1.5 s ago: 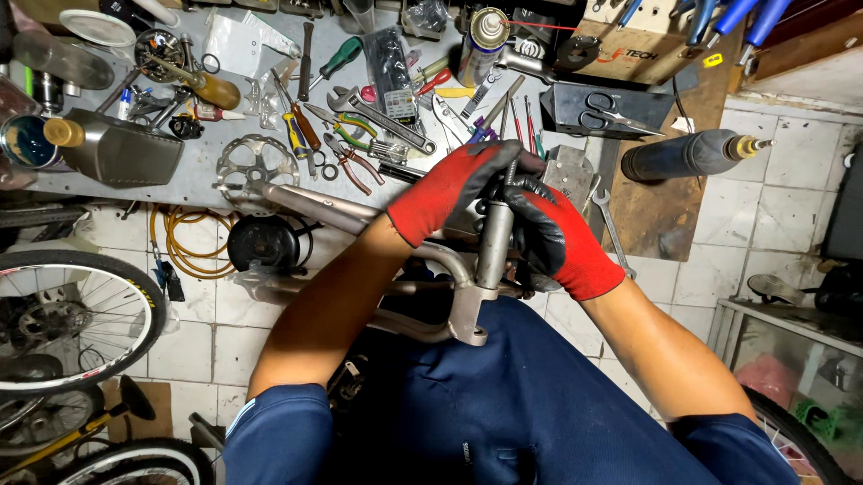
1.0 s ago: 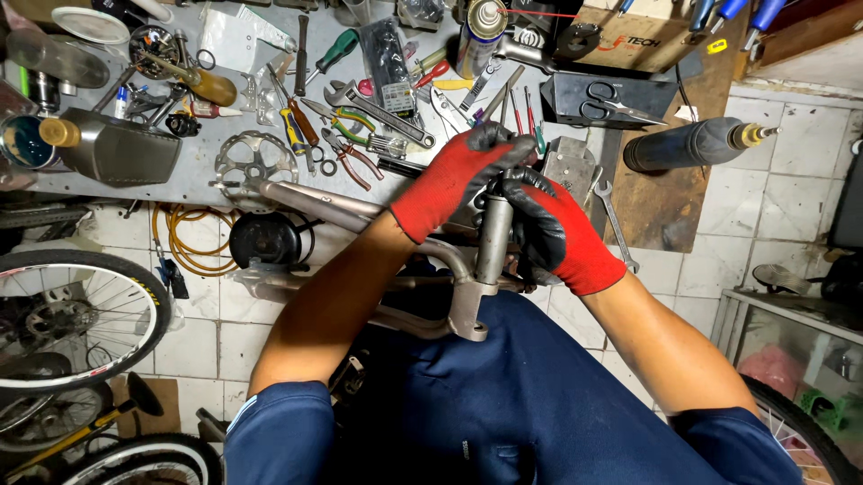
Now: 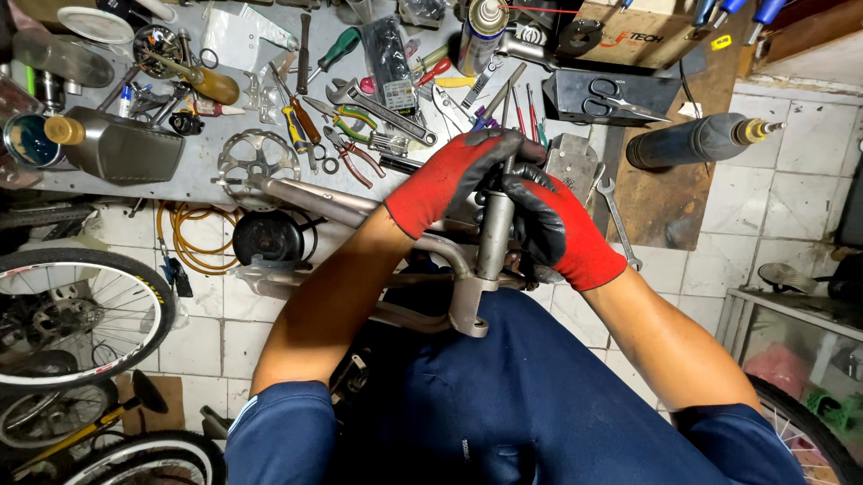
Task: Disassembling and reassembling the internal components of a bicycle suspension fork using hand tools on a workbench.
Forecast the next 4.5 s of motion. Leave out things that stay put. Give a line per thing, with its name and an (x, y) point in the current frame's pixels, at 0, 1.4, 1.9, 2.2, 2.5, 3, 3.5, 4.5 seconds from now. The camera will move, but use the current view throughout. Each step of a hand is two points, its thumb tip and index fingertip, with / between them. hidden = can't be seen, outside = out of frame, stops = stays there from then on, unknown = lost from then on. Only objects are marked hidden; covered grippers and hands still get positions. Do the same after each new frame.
left hand: (520, 205)/(533, 145) (524, 140)/(524, 149) (529, 138)/(518, 147) (531, 136)/(515, 152) (524, 134)/(514, 146) (533, 126)/(528, 138) (534, 152)/(543, 170) (523, 144)/(525, 164)
right hand: (508, 180)/(489, 190) (484, 264)/(483, 227) (533, 189)/(516, 193) (517, 184)/(505, 178) (507, 180)/(500, 177) (512, 181)/(505, 179) (511, 177)/(502, 190) (517, 207)/(505, 207)

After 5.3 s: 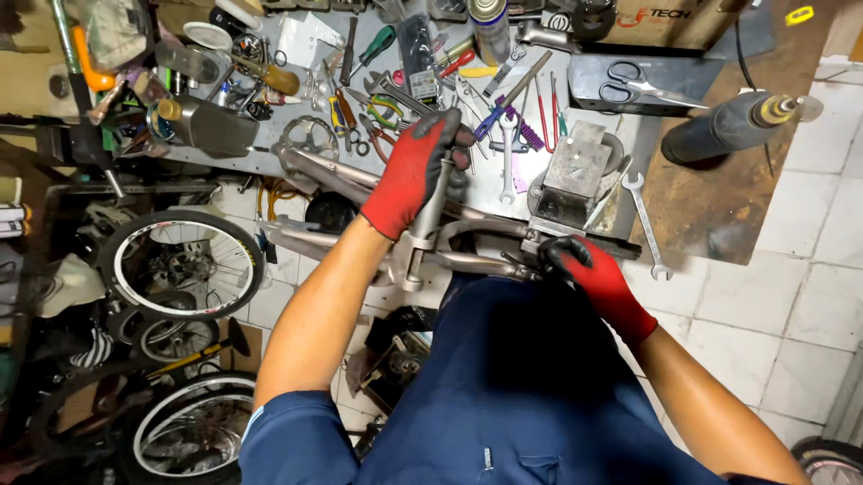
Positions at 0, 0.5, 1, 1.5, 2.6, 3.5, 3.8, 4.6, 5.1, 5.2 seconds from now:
large silver open-end wrench: (647, 228) (649, 215) (633, 215) stops
long threaded bolt with nut: (446, 159) (442, 153) (450, 160) (454, 153) (441, 150) (440, 136) (441, 139) (446, 137) (454, 123) (453, 125)
left hand: (457, 113)/(468, 137) (452, 118)/(462, 137) (465, 116)/(473, 139) (465, 115)/(484, 134) (436, 187)/(430, 124) (441, 187)/(439, 127) (436, 187)/(430, 119) (444, 118)/(457, 134) (459, 136)/(457, 150) (462, 142)/(458, 153)
right hand: (554, 250)/(547, 245) (637, 235)/(647, 226) (493, 236)/(488, 217) (430, 222)/(427, 219) (455, 149)/(460, 155) (437, 148)/(444, 159) (451, 143)/(452, 154) (416, 236)/(424, 223) (404, 242)/(417, 230) (426, 248)/(432, 234)

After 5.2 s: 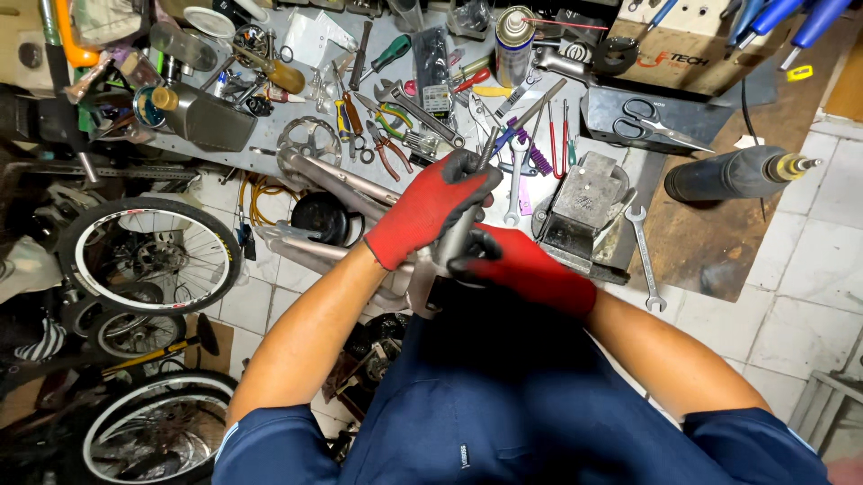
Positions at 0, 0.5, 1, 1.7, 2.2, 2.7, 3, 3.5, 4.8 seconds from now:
left hand: (497, 170)/(488, 178) (482, 192)/(493, 190) (513, 169)/(504, 192) (490, 169)/(491, 178) (488, 169)/(490, 179) (484, 170)/(489, 178) (486, 170)/(489, 179) (483, 170)/(488, 176) (500, 185)/(494, 197)
right hand: (446, 272)/(451, 257) (490, 141)/(475, 139) (481, 132)/(478, 136) (483, 131)/(486, 146) (482, 136)/(483, 145) (480, 130)/(483, 143) (482, 132)/(489, 144) (483, 131)/(489, 148) (494, 139)/(488, 147)

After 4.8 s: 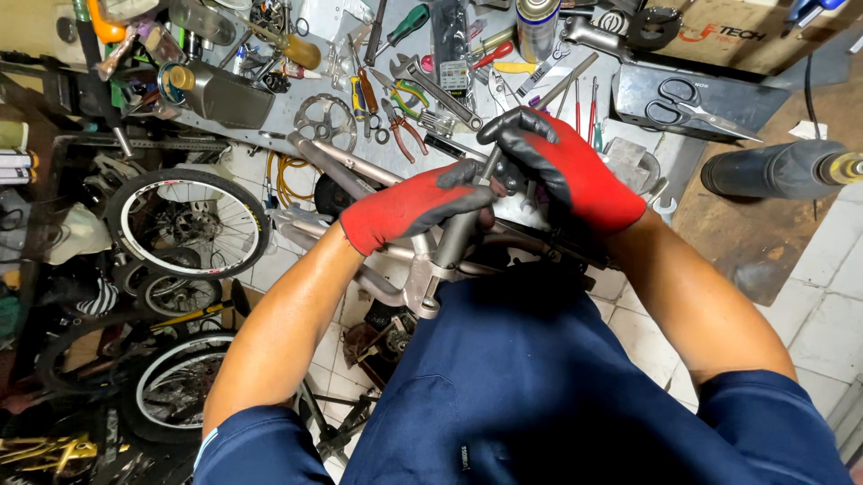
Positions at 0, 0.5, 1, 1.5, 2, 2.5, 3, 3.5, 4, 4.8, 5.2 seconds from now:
left hand: (497, 190)/(493, 200) (502, 167)/(502, 184) (498, 181)/(500, 197) (497, 180)/(496, 197) (485, 172)/(486, 188) (489, 171)/(484, 189) (489, 172)/(488, 189) (484, 175)/(482, 196) (481, 175)/(483, 197) (481, 166)/(483, 189) (489, 151)/(503, 157)
right hand: (494, 139)/(489, 145) (456, 261)/(455, 250) (445, 262)/(454, 255) (436, 256)/(449, 256) (476, 241)/(475, 241) (479, 120)/(509, 157) (478, 118)/(506, 146) (474, 132)/(495, 160) (486, 133)/(501, 137) (489, 107)/(496, 150) (674, 175)/(662, 182)

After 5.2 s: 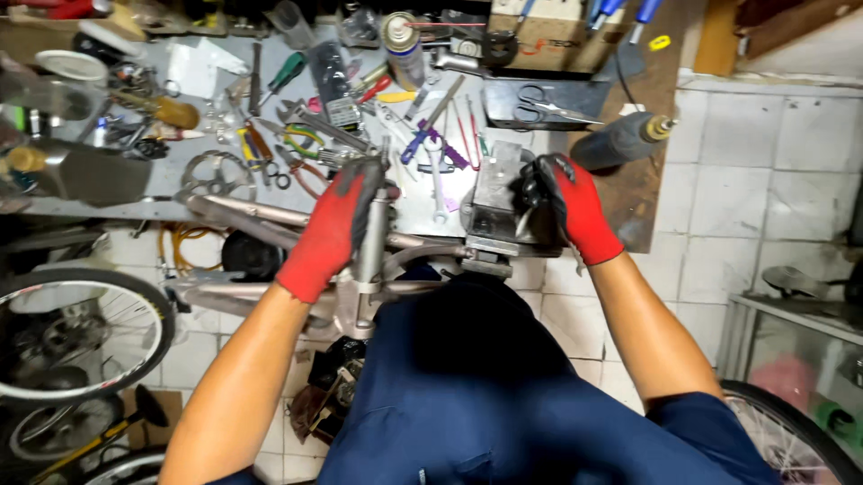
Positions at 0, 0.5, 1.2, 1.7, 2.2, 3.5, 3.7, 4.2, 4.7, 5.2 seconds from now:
large silver open-end wrench: hidden (572, 216) (572, 201) (438, 141) (425, 114) (420, 108) (398, 136) (415, 216) (365, 224) (369, 219)
blue T-handle hex key: (417, 143) (417, 143) (417, 143) (417, 143) (417, 143) (401, 130) (367, 129) (222, 118) (246, 108) (245, 104)
left hand: (384, 161)/(400, 166) (331, 153)/(349, 143) (323, 149)/(345, 138) (299, 166)/(328, 141) (389, 208)/(388, 212) (345, 138)/(366, 137) (398, 128)/(400, 134) (235, 104)/(245, 117) (266, 85)/(275, 103) (264, 89)/(268, 96)
right hand: (545, 158)/(538, 166) (566, 233)/(572, 218) (571, 220)/(578, 209) (448, 159)/(449, 167) (436, 134)/(448, 139) (442, 95)/(445, 115) (427, 116)/(409, 119) (451, 189)/(440, 187) (442, 211)/(435, 204) (429, 206)/(421, 192)

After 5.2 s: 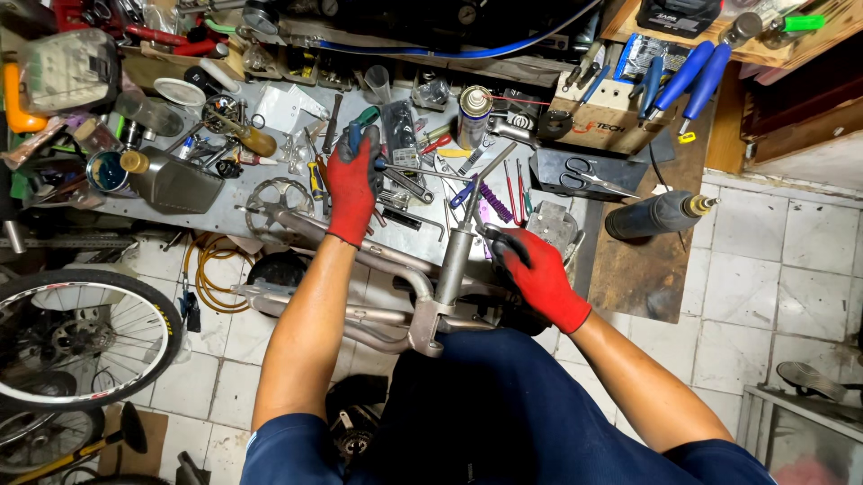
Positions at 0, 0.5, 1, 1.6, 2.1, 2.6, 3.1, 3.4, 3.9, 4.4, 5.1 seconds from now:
large silver open-end wrench: (496, 240) (497, 240) (496, 239) (497, 239) (498, 236) (508, 226) (497, 235) (495, 234) (498, 232) (492, 230) (513, 231)
blue T-handle hex key: (356, 140) (365, 140) (380, 141) (387, 142) (388, 135) (385, 142) stops
left hand: (376, 130)/(374, 137) (391, 124)/(390, 140) (395, 137)/(394, 143) (399, 135)/(394, 131) (399, 134)/(379, 114) (396, 141)/(375, 122) (396, 138)/(382, 125) (397, 140)/(389, 131) stops
right hand: (503, 246)/(496, 233) (489, 245)/(481, 225) (487, 245)/(478, 224) (488, 246)/(477, 223) (490, 247)/(479, 226) (514, 238)/(535, 236) (483, 243)/(476, 223) (483, 246)/(486, 234) (505, 246)/(516, 246) (485, 242)/(477, 230) (522, 248)/(545, 241)

